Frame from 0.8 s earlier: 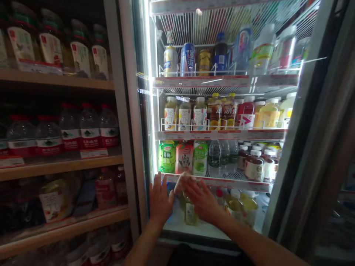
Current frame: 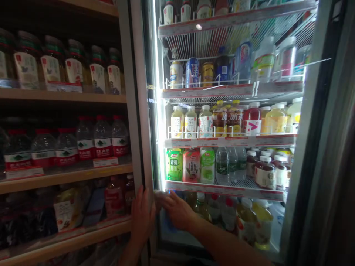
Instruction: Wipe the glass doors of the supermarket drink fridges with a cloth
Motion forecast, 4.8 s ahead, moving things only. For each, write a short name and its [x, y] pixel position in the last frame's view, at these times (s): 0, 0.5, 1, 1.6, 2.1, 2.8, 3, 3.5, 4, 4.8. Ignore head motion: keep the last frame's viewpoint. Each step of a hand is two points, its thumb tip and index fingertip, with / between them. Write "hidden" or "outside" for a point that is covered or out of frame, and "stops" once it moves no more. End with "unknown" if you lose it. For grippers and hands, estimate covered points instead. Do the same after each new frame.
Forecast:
small beige cleaning cloth: [161, 199] [169, 143] [205, 153] [240, 154] [309, 130] [300, 104] [219, 121] [177, 109] [201, 67] [333, 55]
left hand: [151, 202]/[147, 187] [157, 173]/[150, 160] [179, 158]/[174, 145] [204, 154]/[198, 141] [204, 154]/[199, 140] [194, 133]/[188, 121] [190, 132]/[183, 120] [156, 132]/[151, 121] [151, 115]/[144, 105] [177, 99]/[172, 86]
right hand: [165, 213]/[158, 202] [175, 168]/[167, 155] [209, 164]/[200, 152] [245, 169]/[235, 157] [287, 150]/[288, 133] [273, 122]/[274, 106] [229, 134]/[221, 121] [176, 130]/[170, 120] [195, 88]/[193, 76] [301, 65]/[308, 54]

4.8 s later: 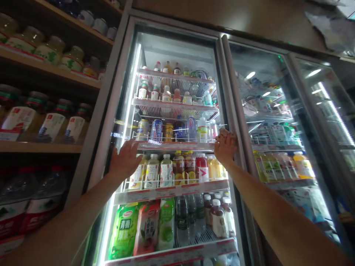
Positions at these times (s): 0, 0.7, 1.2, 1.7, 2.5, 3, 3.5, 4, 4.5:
small beige cleaning cloth: [228, 137] [206, 126] [156, 124] [161, 120] [199, 136] [190, 142] [201, 146] [205, 156] [195, 158]
right hand: [217, 140]/[220, 134] [196, 136]/[198, 128] [151, 136]/[150, 128] [150, 131]/[150, 124] [197, 148]/[196, 139] [191, 154]/[188, 144] [198, 158]/[197, 149] [201, 169]/[199, 159] [193, 170]/[191, 159]

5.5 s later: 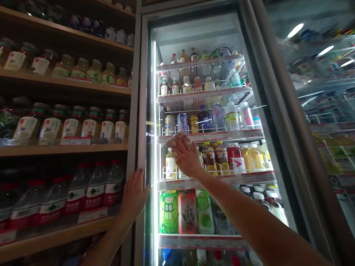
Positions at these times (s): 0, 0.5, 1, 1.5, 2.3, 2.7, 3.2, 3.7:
small beige cleaning cloth: [178, 142] [167, 192] [213, 156] [241, 155] [243, 189] [217, 174] [269, 211] [286, 190]
left hand: [149, 184]/[144, 172] [152, 182]/[149, 169] [184, 183]/[177, 168] [190, 183]/[177, 166] [193, 190]/[181, 174] [192, 200]/[183, 182] [193, 211]/[186, 193] [200, 219]/[191, 200]
right hand: [177, 164]/[172, 155] [173, 195]/[163, 189] [217, 176]/[208, 167] [243, 176]/[233, 165] [251, 197]/[238, 182] [224, 200]/[213, 187] [267, 214]/[256, 196] [285, 218]/[282, 200]

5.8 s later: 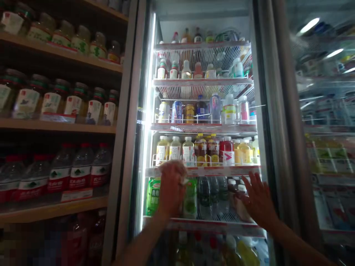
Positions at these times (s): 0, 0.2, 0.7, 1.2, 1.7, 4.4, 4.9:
small beige cleaning cloth: [174, 170] [178, 173] [167, 166] [179, 171] [201, 189] [210, 172] [219, 150]
left hand: [183, 183]/[181, 173] [184, 186]/[186, 180] [177, 178]/[177, 163] [188, 182]/[189, 168] [203, 205]/[209, 192] [211, 181]/[218, 174] [232, 165]/[235, 153]
right hand: [245, 193]/[247, 178] [245, 194]/[244, 180] [244, 193]/[245, 178] [244, 194]/[246, 179] [244, 194]/[246, 179] [265, 198]/[259, 179] [280, 197]/[275, 178]

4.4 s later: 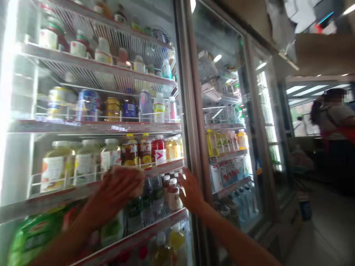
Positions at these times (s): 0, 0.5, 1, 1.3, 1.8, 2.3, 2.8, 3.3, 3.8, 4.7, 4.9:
small beige cleaning cloth: [128, 180] [140, 152] [177, 148] [182, 207] [167, 175] [138, 188] [103, 239] [23, 190] [9, 232] [89, 211] [97, 187]
left hand: [128, 190]/[137, 179] [154, 165]/[156, 152] [188, 169]/[190, 159] [183, 216]/[192, 203] [171, 203]/[178, 188] [139, 213]/[147, 195] [97, 248]/[115, 229] [70, 217]/[72, 195] [41, 245]/[38, 225] [90, 228]/[103, 209] [104, 204]/[111, 186]
right hand: [182, 186]/[178, 172] [190, 183]/[186, 169] [206, 188]/[203, 174] [202, 200]/[196, 187] [193, 204]/[186, 191] [180, 203]/[172, 189] [167, 212]/[155, 202] [159, 208]/[148, 198] [160, 208]/[149, 198] [163, 210]/[151, 203] [169, 203]/[161, 193]

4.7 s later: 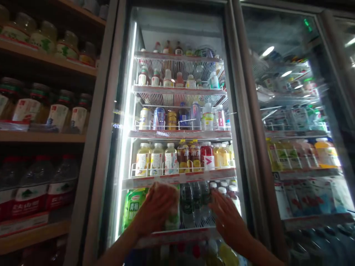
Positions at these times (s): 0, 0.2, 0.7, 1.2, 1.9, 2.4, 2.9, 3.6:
small beige cleaning cloth: [165, 194] [170, 178] [203, 180] [226, 154] [227, 203] [231, 205] [214, 226] [244, 197]
left hand: [166, 208]/[175, 196] [174, 192]/[178, 179] [206, 190]/[212, 177] [240, 183]/[242, 169] [231, 229]/[242, 219] [228, 208]/[231, 201] unknown
right hand: [221, 213]/[209, 203] [227, 209]/[217, 196] [240, 207]/[231, 190] [261, 215]/[248, 200] [264, 228]/[250, 214] [240, 219]/[239, 197] [225, 246]/[216, 230] [244, 206]/[237, 193]

